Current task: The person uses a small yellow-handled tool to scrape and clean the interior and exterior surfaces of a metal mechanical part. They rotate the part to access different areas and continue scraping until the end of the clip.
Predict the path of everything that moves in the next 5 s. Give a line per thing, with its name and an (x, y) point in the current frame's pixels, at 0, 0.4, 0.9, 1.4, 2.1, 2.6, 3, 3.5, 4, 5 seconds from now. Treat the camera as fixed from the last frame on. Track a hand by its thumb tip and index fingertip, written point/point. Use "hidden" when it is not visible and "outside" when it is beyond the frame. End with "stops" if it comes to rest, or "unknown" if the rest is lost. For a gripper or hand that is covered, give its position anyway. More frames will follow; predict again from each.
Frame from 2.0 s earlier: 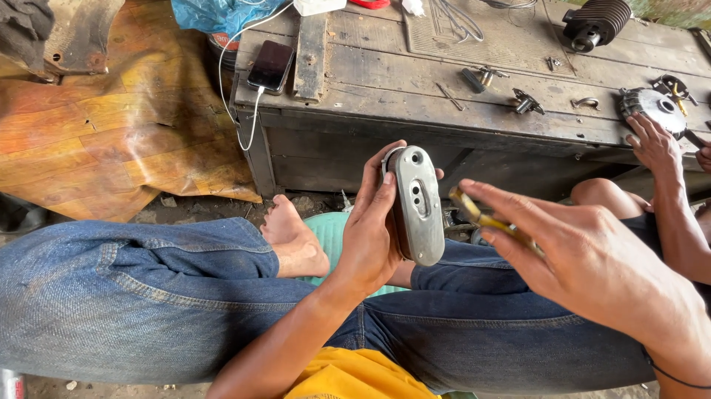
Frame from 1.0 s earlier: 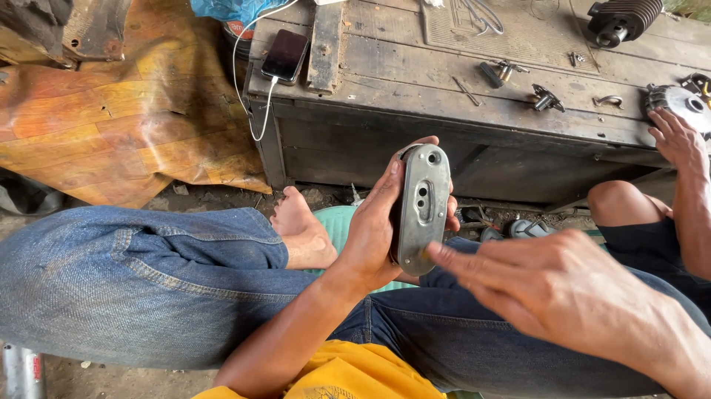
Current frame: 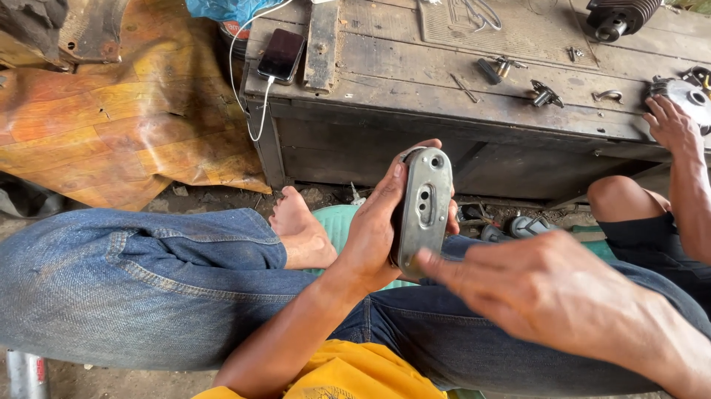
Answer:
oval metal air filter: (423, 212) (425, 216) (436, 227) (437, 242) (441, 237) (445, 234) (440, 228) (431, 223) (420, 219) (420, 214)
small yellow-handled brush: (442, 260) (450, 238) (455, 228) hidden hidden hidden hidden hidden hidden (462, 253)
left hand: (398, 164)/(438, 146) (403, 169)/(443, 152) (421, 179)/(461, 162) (433, 190)/(467, 179) (434, 189)/(472, 176) (437, 187)/(476, 176) (429, 182)/(470, 170) (415, 175)/(457, 160) (399, 170)/(442, 152) (405, 174)/(438, 149)
right hand: (460, 292)/(422, 257) (469, 271)/(431, 228) (474, 256)/(441, 215) (475, 258)/(452, 212) (467, 291)/(427, 256) (478, 277)/(437, 247) (499, 269)/(437, 236) (471, 273)/(436, 237) (469, 284)/(435, 249) (471, 278)/(440, 224)

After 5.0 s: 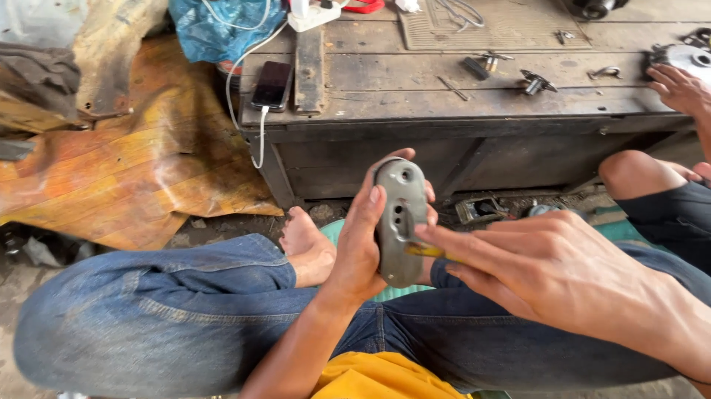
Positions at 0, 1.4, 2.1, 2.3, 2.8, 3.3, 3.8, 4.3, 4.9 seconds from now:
oval metal air filter: (401, 221) (410, 221) (408, 193) (394, 196) (344, 198) (318, 200) (342, 211) (306, 222) (274, 236)
small yellow-handled brush: (444, 254) (465, 232) (450, 210) (417, 192) (403, 225) (371, 230) (374, 228) (328, 223) (327, 249)
left hand: (379, 186)/(411, 156) (398, 180)/(412, 166) (389, 186)/(358, 133) (382, 196)/(365, 138) (305, 190)/(309, 143) (252, 184)/(294, 141) (278, 186)/(322, 153) (238, 196)/(282, 166) (198, 219)/(252, 179)
right hand: (458, 277)/(418, 229) (468, 245)/(467, 227) (465, 236)/(439, 184) (457, 241)/(426, 190) (424, 262)/(407, 199) (400, 280)/(383, 240) (394, 276)/(385, 235) (355, 280)/(340, 237) (350, 300)/(342, 265)

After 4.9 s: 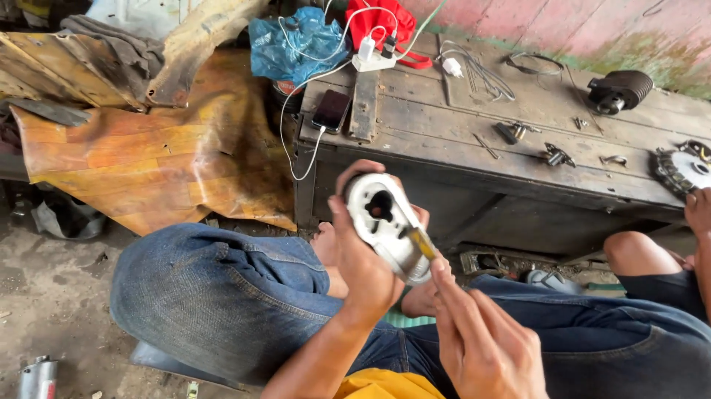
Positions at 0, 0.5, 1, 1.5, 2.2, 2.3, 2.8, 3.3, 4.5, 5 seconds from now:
oval metal air filter: (388, 226) (406, 234) (385, 228) (398, 231) (405, 228) (407, 231) (427, 247) (431, 252) (408, 241) (454, 268)
small yellow-handled brush: (425, 247) (430, 233) (425, 259) (436, 268) (439, 277) (441, 278) (448, 269) (453, 260) (437, 280) (462, 279)
left hand: (332, 198)/(376, 176) (358, 204)/(401, 183) (326, 202)/(371, 177) (343, 201)/(392, 179) (353, 202)/(390, 173) (355, 200)/(393, 176) (384, 207)/(423, 193) (385, 217)/(431, 196) (351, 212)/(397, 184) (414, 251)/(455, 221)
right hand: (439, 294)/(440, 262) (443, 284)/(444, 253) (439, 306)/(438, 279) (452, 316)/(450, 277) (461, 318)/(446, 281) (462, 315)/(448, 281) (471, 313)/(460, 281) (471, 301)/(471, 269) (456, 310)/(448, 289) (477, 318)/(477, 277)

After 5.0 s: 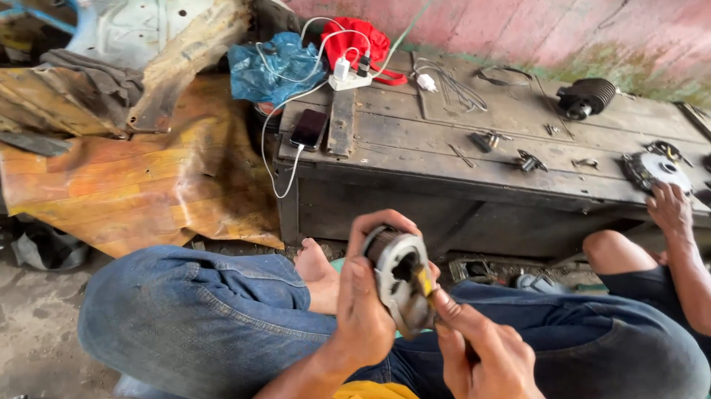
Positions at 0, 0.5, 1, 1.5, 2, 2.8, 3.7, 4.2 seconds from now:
oval metal air filter: (401, 277) (386, 273) (368, 263) (383, 267) (393, 277) (365, 267) (381, 275) (379, 267)
small yellow-handled brush: (428, 288) (416, 304) (418, 319) (402, 318) (412, 294) (405, 302) (393, 311) (564, 264)
left hand: (357, 264)/(405, 233) (333, 255)/(380, 224) (312, 241)/(359, 210) (331, 236)/(379, 215) (344, 248)/(396, 231) (307, 244)/(361, 215) (367, 237)/(380, 224) (323, 221)/(374, 208)
right hand: (443, 326)/(442, 285) (437, 337)/(430, 308) (442, 347)/(430, 323) (427, 353)/(416, 323) (433, 335)/(427, 298) (419, 340)/(416, 307) (413, 349)/(409, 313) (561, 284)/(571, 254)

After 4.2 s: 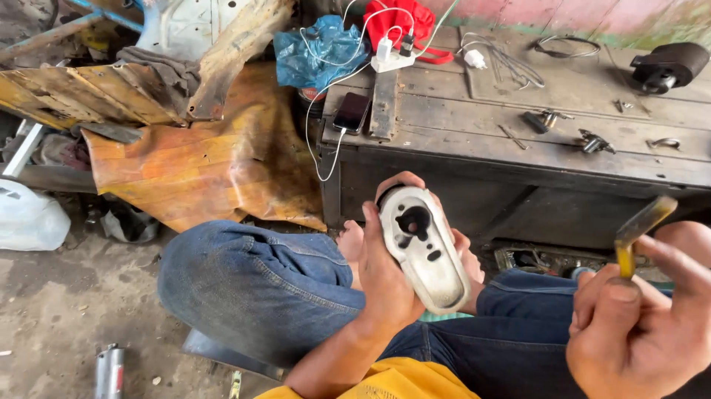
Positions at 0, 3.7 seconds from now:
right hand: (625, 272)/(638, 240) (627, 220)/(634, 189)

